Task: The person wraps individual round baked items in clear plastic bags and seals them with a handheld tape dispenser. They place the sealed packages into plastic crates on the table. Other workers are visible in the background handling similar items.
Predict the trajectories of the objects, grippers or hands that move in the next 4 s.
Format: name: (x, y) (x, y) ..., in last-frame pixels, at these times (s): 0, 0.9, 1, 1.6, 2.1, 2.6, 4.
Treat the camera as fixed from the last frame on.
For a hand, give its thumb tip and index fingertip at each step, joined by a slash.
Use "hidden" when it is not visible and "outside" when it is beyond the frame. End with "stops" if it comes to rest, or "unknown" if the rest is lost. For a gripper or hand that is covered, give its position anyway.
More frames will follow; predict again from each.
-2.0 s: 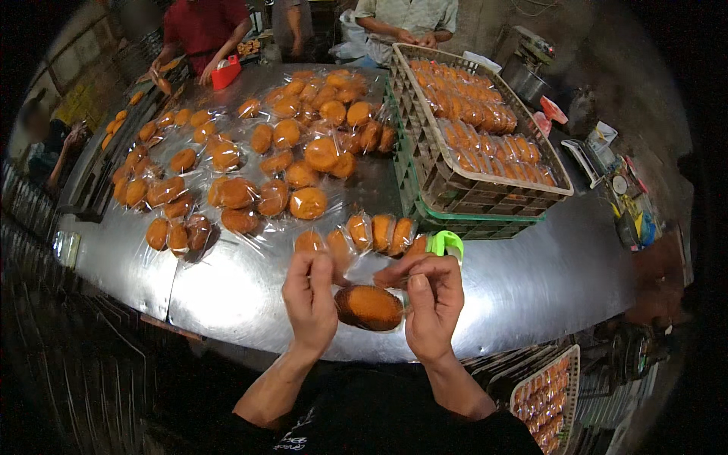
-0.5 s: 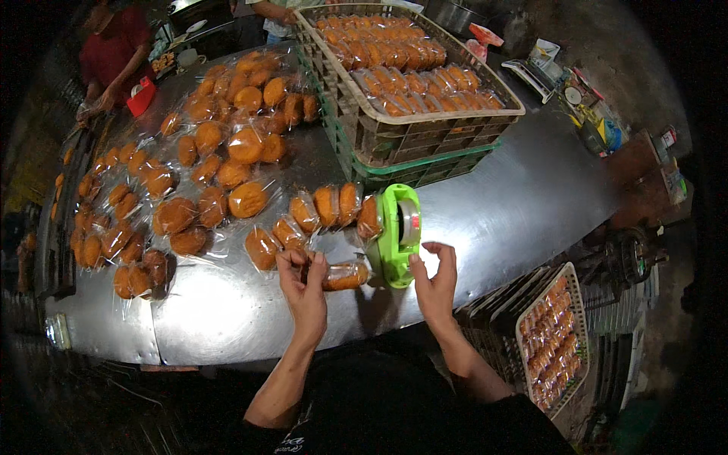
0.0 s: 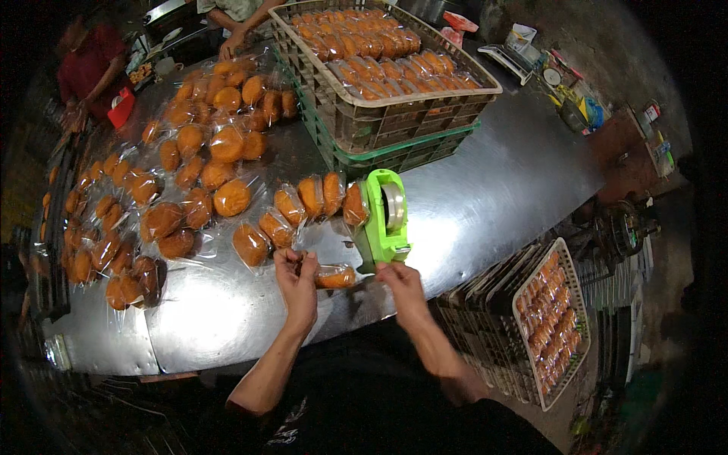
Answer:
black plastic crate: hidden hidden hidden outside outside outside (522, 96)
beige plastic crate: hidden hidden hidden outside outside (510, 392) (510, 392)
left hand: (312, 256)/(297, 259) (208, 232)/(216, 225) (199, 218)/(195, 206) (581, 316)/(589, 303) (522, 381)/(514, 358) outside (251, 191)/(266, 192)
right hand: (381, 268)/(377, 278) (425, 420)/(423, 388) (448, 403)/(466, 383) outside outside unknown

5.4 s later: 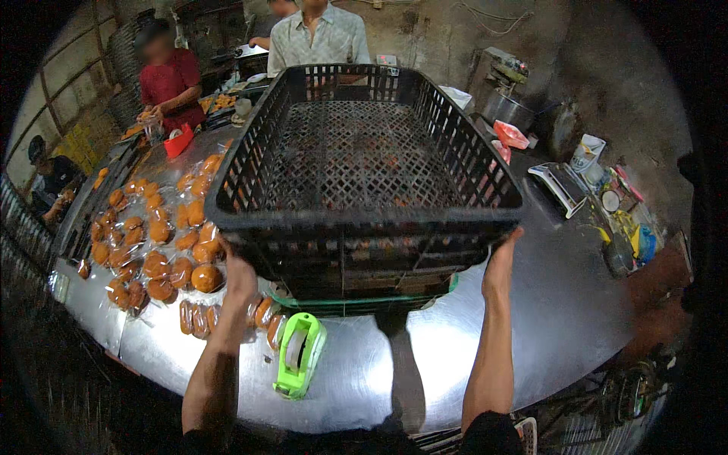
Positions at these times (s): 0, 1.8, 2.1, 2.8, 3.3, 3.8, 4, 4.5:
black plastic crate: (364, 165) (541, 356) (533, 353) (543, 347) stops
left hand: (222, 235)/(234, 222) (495, 357)/(491, 349) (509, 371)/(507, 363) outside/(428, 453) outside outside outside (303, 437)/(331, 426)
right hand: (516, 232)/(502, 217) outside outside outside outside unknown

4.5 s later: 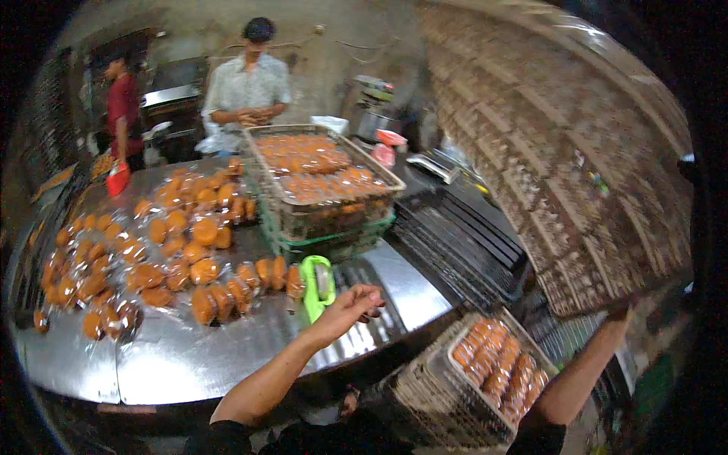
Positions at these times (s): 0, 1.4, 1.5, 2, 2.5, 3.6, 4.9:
beige plastic crate: (563, 154) (333, 151) stops
round bun in clear bag: (147, 275) (147, 275) (147, 275) (144, 270) (236, 274) (286, 292) (222, 294)
left hand: (371, 297)/(377, 295) (180, 280)/(191, 290) (158, 286)/(167, 294) (134, 274)/(150, 271) (210, 250)/(225, 254) (250, 268)/(247, 270) (213, 287)/(207, 296)
right hand: (646, 255)/(644, 248) (232, 243)/(236, 234) (188, 264)/(188, 252) (165, 283)/(153, 256) (249, 284)/(261, 261) (312, 257)/(311, 260) (238, 281)/(244, 269)

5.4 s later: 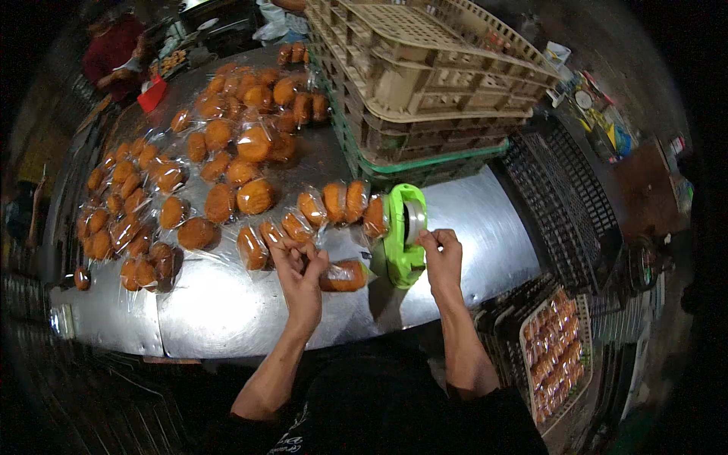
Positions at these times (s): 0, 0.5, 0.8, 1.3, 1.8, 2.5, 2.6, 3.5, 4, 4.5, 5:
round bun in clear bag: (341, 275) (308, 293) (346, 310) (409, 290) (415, 319) (217, 292) (219, 264) (236, 258) stops
round bun in clear bag: (254, 143) (254, 143) (254, 143) (254, 143) (254, 143) (254, 143) (254, 143) (337, 246) (318, 268) (344, 294) (331, 287)
left hand: (322, 252)/(299, 244) (289, 269)/(268, 259) (333, 284)/(316, 270) (395, 266)/(382, 253) (396, 299)/(387, 290) (227, 287)/(217, 273) (227, 263)/(227, 254) (294, 243)/(304, 214) (266, 250)/(280, 237) (280, 266)/(289, 264) (282, 260)/(297, 259)
right hand: (423, 242)/(423, 249) (425, 250)/(429, 249) (411, 245)/(421, 251) (414, 253)/(422, 256) (409, 287)/(420, 287) (271, 266)/(263, 252) (265, 226)/(264, 218) (330, 220)/(336, 177) (317, 280)/(339, 244) (387, 253)/(381, 252) (315, 281)/(324, 240)

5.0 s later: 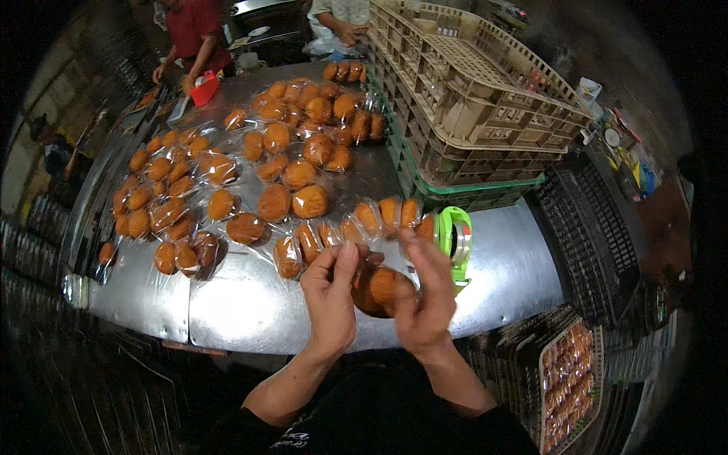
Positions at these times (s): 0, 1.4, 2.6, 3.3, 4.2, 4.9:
round bun in clear bag: (382, 291) (378, 301) (380, 305) (389, 279) (352, 315) (301, 290)
left hand: (355, 256)/(366, 258) (352, 249)/(356, 264) (366, 271)/(329, 234) (379, 253)/(363, 252) (335, 279)/(315, 275) (242, 270)/(236, 270)
right hand: (389, 275)/(406, 238) (447, 258)/(432, 254) (386, 282)/(383, 267) (459, 262)/(470, 252) (354, 293)/(357, 276) (266, 181)/(262, 166)

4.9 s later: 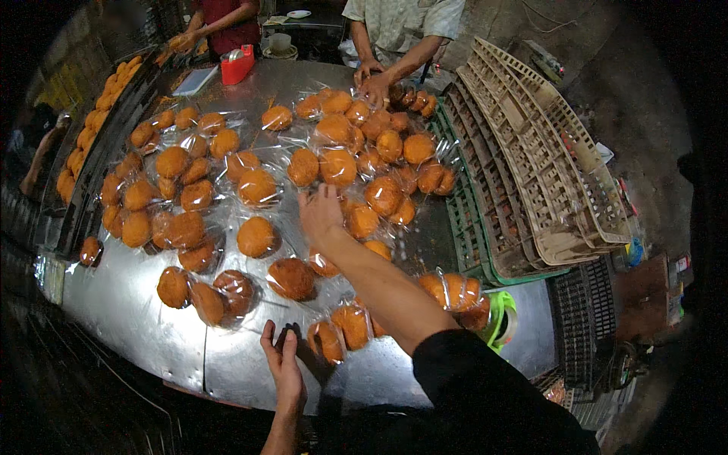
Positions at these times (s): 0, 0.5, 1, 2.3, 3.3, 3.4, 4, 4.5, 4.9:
round bun in clear bag: (360, 363) (323, 339) stops
round bun in clear bag: (331, 208) (392, 307) (456, 386) (485, 395) (451, 399) (453, 399) (450, 373) (456, 372) (413, 400)
left hand: (290, 334)/(272, 322) (348, 298)/(355, 278) (453, 366)/(449, 356) (466, 374)/(467, 372) (455, 385)/(453, 369) (454, 381)/(449, 362) (439, 356)/(421, 361) (455, 351)/(440, 349) (407, 382)/(386, 375)
right hand: (312, 214)/(309, 193) (428, 323)/(441, 300) (488, 372)/(492, 368) (530, 377)/(527, 370) (449, 387)/(459, 373) (452, 385)/(461, 374) (502, 350)/(508, 340) (484, 368)/(476, 374) (411, 380)/(411, 356)

